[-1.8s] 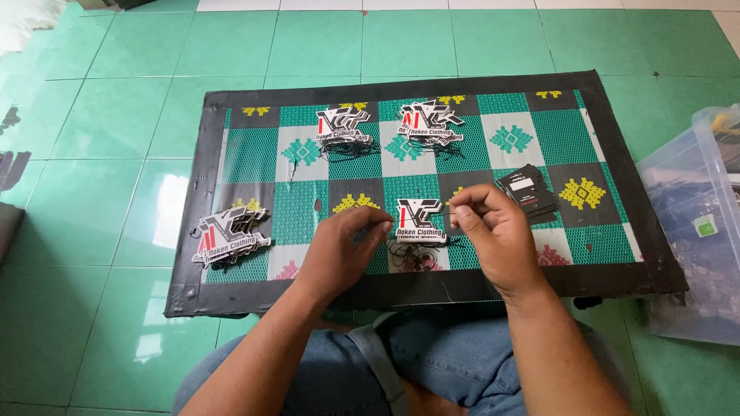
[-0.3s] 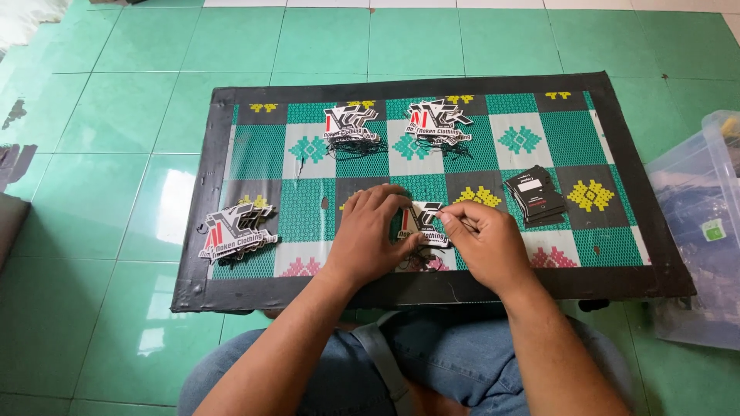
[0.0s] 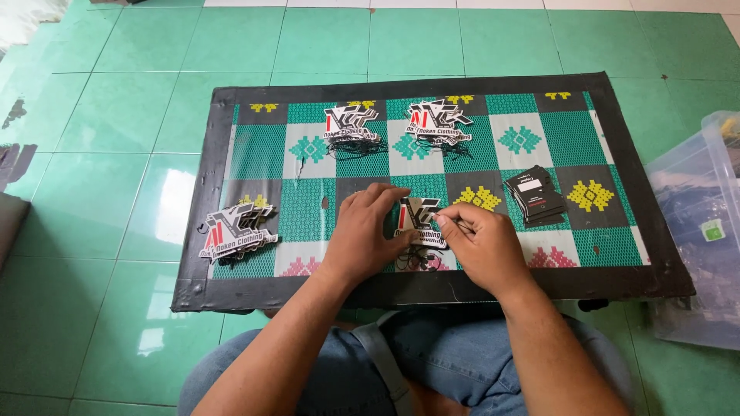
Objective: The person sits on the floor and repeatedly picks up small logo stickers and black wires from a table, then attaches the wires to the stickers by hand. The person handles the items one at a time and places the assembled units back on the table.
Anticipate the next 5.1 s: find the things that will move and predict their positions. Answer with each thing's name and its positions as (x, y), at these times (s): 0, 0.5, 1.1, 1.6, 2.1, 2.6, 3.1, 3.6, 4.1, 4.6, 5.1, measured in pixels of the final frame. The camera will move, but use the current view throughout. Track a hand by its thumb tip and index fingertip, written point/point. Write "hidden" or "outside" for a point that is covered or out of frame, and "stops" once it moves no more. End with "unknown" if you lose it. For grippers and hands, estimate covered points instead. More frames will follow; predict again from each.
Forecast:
Noken Clothing logo sticker: (421, 221) (419, 215) (425, 220) (426, 223) (421, 227) (418, 229) (425, 226) (423, 226) (422, 226) (425, 232) (413, 246)
thin black wire loop: (435, 215) (427, 222) (426, 227) (424, 230) (420, 231) (414, 228) (400, 219) (396, 212) (407, 220) (427, 237) hidden
left hand: (411, 234)/(408, 191) (409, 222)/(412, 204) (419, 239)/(425, 214) (412, 229)/(429, 217) (413, 232)/(417, 229) (402, 227)/(406, 228) (380, 209)/(384, 221) (362, 195)/(368, 208) (391, 210)/(385, 213) (424, 244)/(427, 217) (425, 253)/(434, 230)
right hand: (441, 216)/(432, 220) (435, 222)/(424, 228) (433, 223)/(426, 232) (431, 227)/(426, 238) (425, 234)/(425, 245) (432, 227)/(425, 236) (444, 219)/(435, 227) (453, 221)/(445, 226) (443, 224)/(438, 233) (433, 233)/(431, 241) (423, 240)/(426, 247)

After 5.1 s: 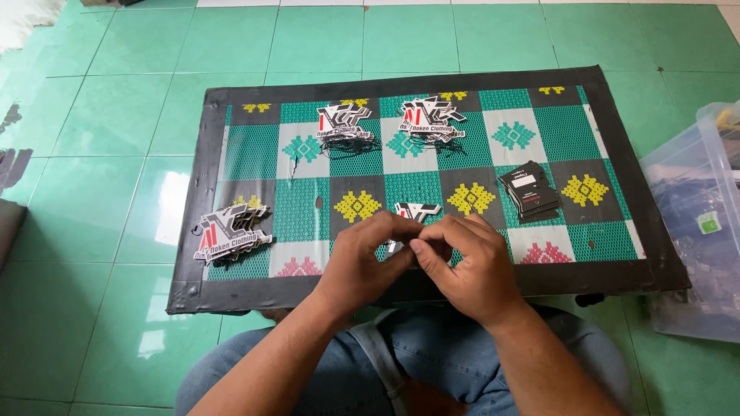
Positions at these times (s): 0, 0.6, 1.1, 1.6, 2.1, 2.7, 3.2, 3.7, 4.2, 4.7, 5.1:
Noken Clothing logo sticker: (405, 244) (423, 251) (400, 248) (403, 256) (405, 258) (415, 245) (429, 229) (434, 225) (400, 209) (222, 222) (220, 223)
thin black wire loop: hidden hidden (390, 229) (392, 232) (389, 232) (399, 225) (426, 223) hidden hidden hidden hidden
left hand: (418, 251)/(426, 228) (412, 244)/(413, 225) (386, 220)/(382, 203) (384, 218)/(379, 202) (377, 211)/(372, 196) (390, 222)/(387, 205) (417, 237)/(417, 228) (436, 256)/(436, 236) (385, 230)/(387, 225) (206, 229)/(217, 250) (216, 233)/(207, 262)
right hand: (415, 238)/(418, 245) (419, 269)/(395, 223) (408, 251)/(400, 240) (397, 253)/(387, 249) (399, 255)/(397, 260) (411, 248)/(409, 243) (440, 218)/(439, 210) (441, 212)/(444, 205) (423, 221)/(431, 201) (436, 213)/(438, 198) (439, 210)/(439, 197)

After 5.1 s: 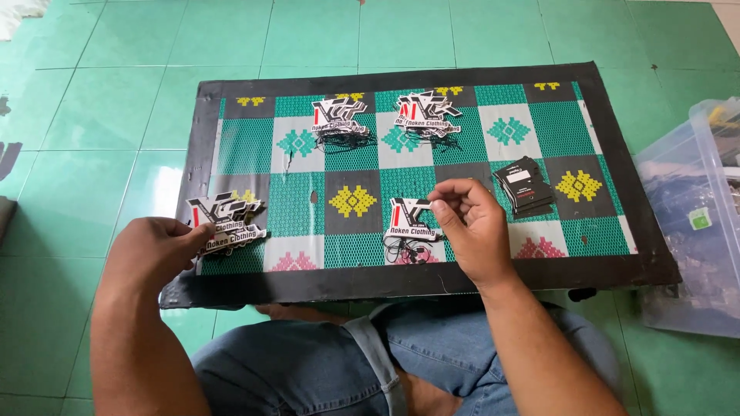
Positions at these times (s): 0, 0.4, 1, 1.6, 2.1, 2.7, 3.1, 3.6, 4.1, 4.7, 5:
thin black wire loop: hidden hidden hidden hidden (404, 243) (423, 227) (434, 205) (420, 208) (406, 217) (405, 221) hidden
left hand: (211, 226)/(202, 255) (211, 203)/(184, 215) (410, 256)/(400, 248) (395, 242)/(394, 241) (397, 235)/(396, 237) (406, 245)/(409, 244) (397, 234)/(400, 215) (408, 240)/(400, 197) (388, 222)/(385, 201) (395, 231)/(402, 217) (397, 233)/(405, 221)
right hand: (435, 203)/(435, 191) (414, 235)/(420, 189) (420, 224)/(422, 192) (427, 208)/(426, 188) (400, 236)/(395, 235) (464, 205)/(467, 224) (449, 204)/(443, 190) (426, 206)/(423, 202) (411, 218)/(410, 217) (408, 219)/(408, 221) (411, 218)/(415, 223)

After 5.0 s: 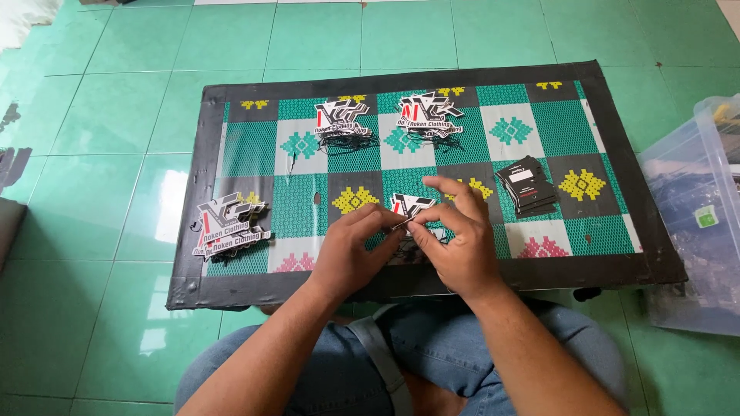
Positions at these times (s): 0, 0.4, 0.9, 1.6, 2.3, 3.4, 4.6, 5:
Noken Clothing logo sticker: (405, 222) (411, 228) (414, 230) (409, 233) (396, 222) (388, 213) (397, 222) (396, 221)
thin black wire loop: hidden hidden hidden hidden (410, 214) (413, 217) (428, 214) (431, 216)
left hand: (399, 234)/(407, 221) (396, 236)/(406, 226) (399, 240)/(402, 230) (397, 235)/(395, 226) (383, 222)/(381, 217) (373, 214)/(370, 211) (378, 224)/(380, 219) (379, 227)/(381, 221)
right hand: (413, 218)/(417, 223) (407, 227)/(406, 218) (409, 229)/(407, 230) (424, 221)/(425, 225) (426, 216)/(423, 232) (422, 221)/(419, 225) (442, 214)/(440, 214) (446, 214)/(446, 213)

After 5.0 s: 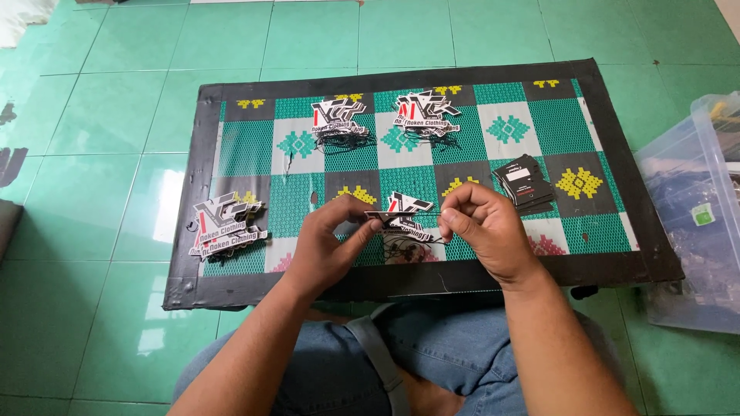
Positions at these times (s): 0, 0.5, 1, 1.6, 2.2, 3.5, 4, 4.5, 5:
Noken Clothing logo sticker: (393, 220) (408, 253) (397, 240) (390, 226) (376, 212) (221, 217) stops
left hand: (376, 225)/(377, 219) (391, 251)/(394, 246) (388, 239)/(391, 230) (376, 224)/(377, 216) (363, 213)/(360, 206) (206, 210)/(191, 208) (226, 180)/(210, 180) (388, 229)/(384, 208) (389, 227)/(388, 217)
right hand: (443, 212)/(443, 211) (449, 210)/(448, 207) (383, 254)/(384, 243) (391, 246)/(391, 232) (416, 224)/(405, 212) (428, 208)/(426, 200) (412, 224)/(419, 191) (428, 205)/(433, 195) (410, 217)/(407, 211)

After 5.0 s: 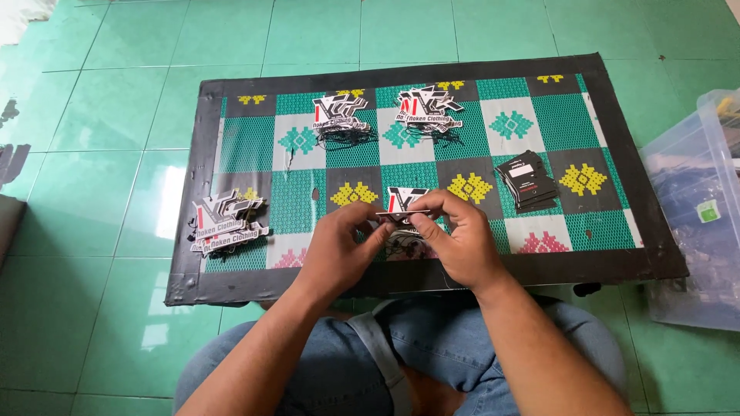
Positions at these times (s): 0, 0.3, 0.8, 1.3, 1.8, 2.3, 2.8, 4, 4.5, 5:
Noken Clothing logo sticker: (404, 216) (345, 189) (349, 192) (393, 240) (374, 224) (336, 197) (388, 243) (400, 255) (395, 244) (387, 211)
thin black wire loop: hidden hidden hidden hidden (426, 213) (424, 207) hidden (454, 202) (463, 210) (403, 235)
left hand: (391, 226)/(390, 215) (342, 199)/(340, 203) (341, 200)/(340, 203) (384, 239)/(384, 241) (372, 226)/(370, 232) (331, 202)/(338, 201) (378, 244)/(378, 243) (386, 258)/(391, 254) (379, 242)/(381, 241) (373, 224)/(372, 218)
right hand: (411, 216)/(408, 210) (402, 243)/(398, 230) (400, 251)/(403, 250) (410, 226)/(406, 225) (432, 208)/(429, 205) (442, 207)/(430, 205) (433, 218)/(389, 192) (483, 182)/(484, 168) (479, 188)/(476, 181) (402, 227)/(405, 223)

